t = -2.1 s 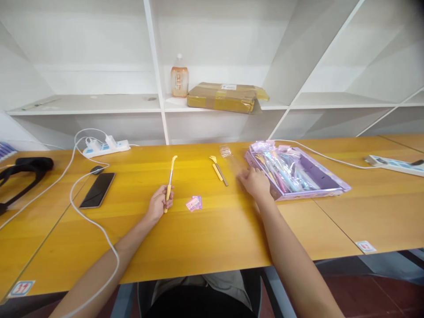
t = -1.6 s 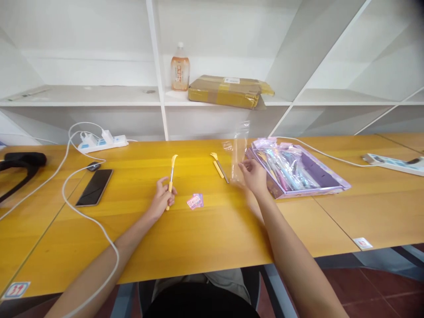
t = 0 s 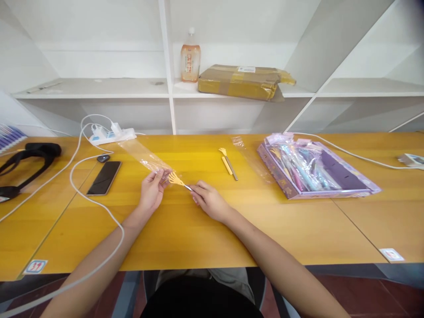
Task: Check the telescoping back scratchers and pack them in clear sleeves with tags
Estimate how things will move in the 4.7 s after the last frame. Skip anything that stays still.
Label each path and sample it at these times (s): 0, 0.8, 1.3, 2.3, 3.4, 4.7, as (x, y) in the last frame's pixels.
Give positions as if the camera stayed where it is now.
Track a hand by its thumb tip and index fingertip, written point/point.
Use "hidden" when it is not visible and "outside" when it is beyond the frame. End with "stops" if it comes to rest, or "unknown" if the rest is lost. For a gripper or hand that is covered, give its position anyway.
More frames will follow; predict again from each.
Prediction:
yellow telescoping back scratcher: (188, 187) (177, 179) (171, 176) (175, 176) (179, 174) (190, 239)
clear plastic sleeve: (146, 158) (142, 158) (143, 156) (173, 173) (175, 168) (190, 239)
left hand: (164, 170)/(165, 171) (159, 167)/(158, 169) (160, 168)/(161, 168) (185, 188)/(186, 188) (191, 197)/(191, 189) (181, 181)/(181, 193)
right hand: (192, 193)/(184, 190) (194, 191)/(193, 186) (193, 195)/(194, 187) (189, 206)/(186, 201) (191, 196)/(193, 191) (201, 202)/(201, 191)

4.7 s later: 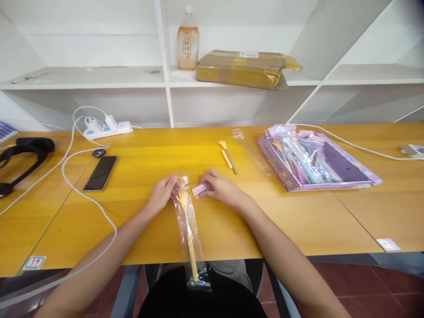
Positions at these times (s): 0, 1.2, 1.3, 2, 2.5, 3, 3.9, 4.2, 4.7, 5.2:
yellow telescoping back scratcher: (189, 233) (191, 247) (191, 247) (191, 248) (192, 247) (195, 239) (197, 240) stops
clear plastic sleeve: (189, 233) (192, 247) (192, 247) (191, 248) (193, 247) (196, 239) stops
pink and purple tag: (199, 190) (192, 178) (192, 179) (191, 182) (192, 188) (194, 182) (194, 186) stops
left hand: (179, 176)/(179, 187) (192, 194)/(193, 191) (192, 194)/(193, 192) (192, 195)/(194, 193) (192, 195)/(196, 189) (197, 201)/(190, 173) (196, 202)/(191, 181) (197, 202)/(195, 190) (196, 203)/(189, 193) (196, 203)/(186, 195)
right hand: (199, 196)/(200, 185) (199, 179)/(201, 179) (199, 179)/(201, 179) (198, 182)/(197, 181) (199, 180)/(195, 186) (207, 172)/(196, 178) (201, 178)/(196, 170) (194, 187)/(192, 178) (196, 190)/(191, 177) (197, 190)/(191, 179)

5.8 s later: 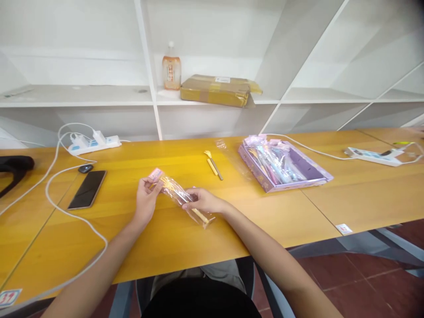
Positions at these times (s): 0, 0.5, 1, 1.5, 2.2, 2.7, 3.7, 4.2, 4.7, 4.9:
yellow telescoping back scratcher: (186, 201) (236, 157) (284, 161) (278, 168) stops
yellow telescoping back scratcher: (215, 165) (215, 165) (215, 165) (215, 165) (168, 191) (219, 171) (199, 178) (199, 179) (195, 181) (196, 181)
yellow handle grip: (212, 167) (212, 167) (212, 167) (193, 175) (165, 186) (163, 189) (175, 196) stops
clear plastic sleeve: (184, 199) (233, 153) (284, 159) (277, 165) stops
pink and purple tag: (155, 176) (217, 133) hidden hidden hidden hidden hidden hidden hidden hidden
left hand: (162, 182)/(151, 183) (164, 182)/(156, 186) (167, 183)/(159, 187) (168, 184)/(160, 187) (177, 193)/(178, 192) (167, 185)/(173, 189) (179, 194)/(183, 197) stops
right hand: (181, 208)/(181, 204) (238, 166)/(239, 154) (276, 164)/(277, 164) (211, 160)/(217, 156) (177, 193)/(177, 191) (221, 162)/(216, 169) (205, 170)/(201, 175) (203, 172)/(200, 178) (197, 178)/(193, 183) (207, 170)/(197, 175)

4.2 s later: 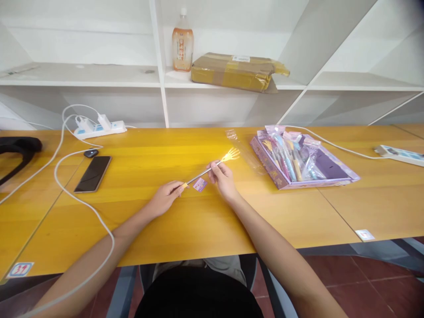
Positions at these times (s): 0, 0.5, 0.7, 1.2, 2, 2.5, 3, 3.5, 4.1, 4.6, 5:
yellow telescoping back scratcher: (208, 170) (204, 173) (205, 173) (202, 175) (196, 179) (188, 185) (188, 185) (192, 200) (205, 212) (214, 218) (215, 215)
left hand: (185, 186)/(188, 190) (186, 186)/(187, 192) (186, 186)/(189, 191) (185, 186)/(188, 192) (184, 186)/(186, 194) (184, 187)/(186, 194) (183, 187)/(185, 194) (185, 201)/(185, 199) (159, 213)/(154, 213) (140, 224)/(137, 219) (135, 216)/(139, 212)
right hand: (212, 163)/(208, 169) (205, 169)/(200, 174) (217, 161)/(204, 166) (222, 158)/(212, 166) (215, 163)/(203, 172) (202, 172)/(192, 182) (200, 173)/(191, 184) (201, 195)/(199, 193) (255, 203)/(247, 203) (292, 209)/(289, 206) (290, 209)/(286, 206)

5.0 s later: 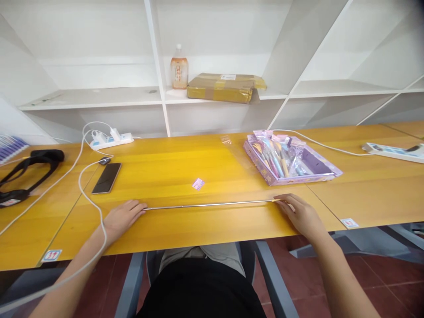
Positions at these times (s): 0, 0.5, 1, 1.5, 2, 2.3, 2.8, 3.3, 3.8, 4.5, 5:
yellow telescoping back scratcher: (209, 205) (207, 207) (197, 218) (196, 219) (196, 220) (199, 211) (210, 215) (211, 215) (214, 223) (195, 222) (196, 222)
left hand: (144, 211)/(146, 209) (159, 217)/(162, 213) (191, 222)/(192, 221) (193, 222)/(189, 223) (193, 223)/(189, 224) (173, 216)/(170, 217) (146, 224)/(146, 223) (147, 222)/(147, 221) (144, 235)/(146, 230) (193, 224)/(191, 224) (193, 224)/(192, 224)
right hand: (279, 202)/(276, 200) (262, 197)/(259, 198) (211, 218)/(205, 218) (210, 218)/(206, 219) (210, 218)/(207, 221) (240, 209)/(232, 208) (283, 209)/(281, 208) (282, 209)/(282, 207) (288, 213)/(285, 212) (212, 220)/(210, 223) (212, 219)/(210, 224)

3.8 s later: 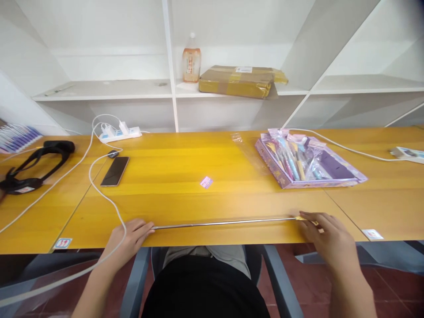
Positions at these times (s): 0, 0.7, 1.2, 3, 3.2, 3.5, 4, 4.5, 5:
yellow telescoping back scratcher: (222, 223) (202, 221) (203, 221) (215, 213) (214, 212) (210, 213) (204, 220) (204, 220) (202, 216)
left hand: (150, 230)/(152, 226) (200, 223)/(198, 223) (199, 223)/(198, 223) (148, 219)/(152, 216) (148, 217)/(151, 214) (158, 221)/(160, 210) (204, 225)/(201, 221) (202, 222)/(203, 223) (198, 218)/(202, 218)
right hand: (303, 218)/(299, 217) (219, 221)/(217, 223) (220, 219)/(218, 224) (297, 209)/(293, 207) unknown

